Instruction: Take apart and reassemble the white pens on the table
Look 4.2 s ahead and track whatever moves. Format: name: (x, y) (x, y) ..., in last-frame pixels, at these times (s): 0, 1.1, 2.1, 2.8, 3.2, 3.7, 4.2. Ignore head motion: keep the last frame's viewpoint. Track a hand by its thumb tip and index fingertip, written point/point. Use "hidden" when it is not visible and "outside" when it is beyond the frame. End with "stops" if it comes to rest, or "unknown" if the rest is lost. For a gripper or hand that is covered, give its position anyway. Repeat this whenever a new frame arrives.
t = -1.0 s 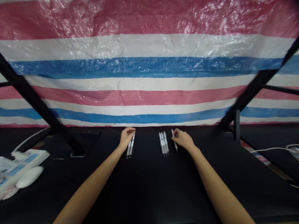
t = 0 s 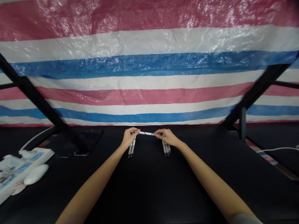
left hand: (140, 130)/(140, 132) (140, 130)/(140, 132) (138, 129)/(139, 130) (139, 129)/(139, 132) (140, 129)/(139, 133) (137, 127)/(135, 136) (131, 124)/(134, 130)
right hand: (155, 135)/(153, 135) (161, 131)/(159, 136) (158, 136)/(158, 131) (157, 136)/(156, 134) (157, 138)/(156, 137) (158, 137)/(157, 135) (160, 134)/(158, 133)

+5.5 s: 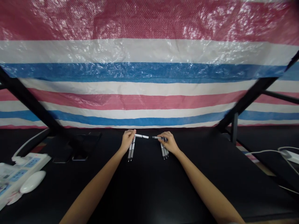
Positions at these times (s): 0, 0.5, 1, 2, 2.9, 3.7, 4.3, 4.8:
left hand: (135, 130)/(133, 139) (137, 131)/(137, 139) (139, 132)/(139, 138) (143, 137)/(142, 135) stops

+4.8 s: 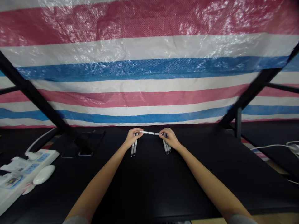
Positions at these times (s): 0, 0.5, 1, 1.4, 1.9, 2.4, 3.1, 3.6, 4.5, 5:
white pen with grey grip: (152, 133) (152, 134) (152, 133) (152, 134) (147, 125) (135, 134) (135, 136) (135, 138) (135, 137) (136, 139)
left hand: (144, 133)/(143, 131) (143, 133)/(143, 131) (143, 133)/(143, 131) (144, 134)/(145, 132) (138, 128)/(137, 125) (134, 126)/(134, 122) (135, 127)/(136, 123) stops

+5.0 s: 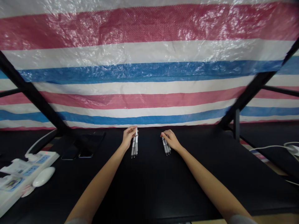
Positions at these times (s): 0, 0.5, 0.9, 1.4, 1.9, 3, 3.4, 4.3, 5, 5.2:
white pen with grey grip: (164, 144) (164, 144) (164, 144) (164, 144) (163, 143) (157, 134) (154, 136) (154, 132) (152, 135) (153, 132)
white pen with grey grip: (169, 147) (169, 147) (169, 147) (169, 147) (169, 147) hidden hidden (174, 143) (173, 147) (173, 147)
left hand: (137, 129)/(137, 127) (139, 131)/(140, 129) (139, 133)/(142, 133) (139, 133)/(142, 133) (140, 133)/(142, 133) (144, 135)/(145, 131) (145, 136)/(146, 134) (141, 131)/(141, 136) (142, 131)/(142, 133) (144, 132)/(143, 131)
right hand: (162, 133)/(161, 138) (162, 132)/(161, 138) (162, 132)/(162, 137) (160, 137)/(165, 140) (161, 136)/(164, 139) (160, 135)/(155, 133) (157, 138)/(152, 135) (163, 131)/(163, 129) stops

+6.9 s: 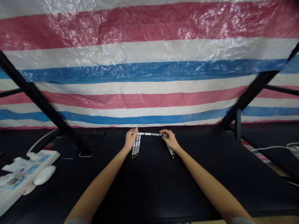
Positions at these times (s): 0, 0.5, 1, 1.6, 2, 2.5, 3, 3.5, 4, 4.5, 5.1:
left hand: (137, 128)/(136, 138) (137, 128)/(136, 138) (137, 128)/(135, 137) (131, 126)/(133, 132) (133, 126)/(134, 133) (134, 126)/(134, 133) (139, 128)/(137, 137) (138, 128)/(136, 138) (141, 130)/(139, 139) stops
right hand: (162, 136)/(159, 133) (157, 138)/(158, 134) (157, 139)/(156, 138) (159, 136)/(158, 135) (159, 136)/(158, 135) (159, 136)/(159, 135) (159, 137)/(159, 136) stops

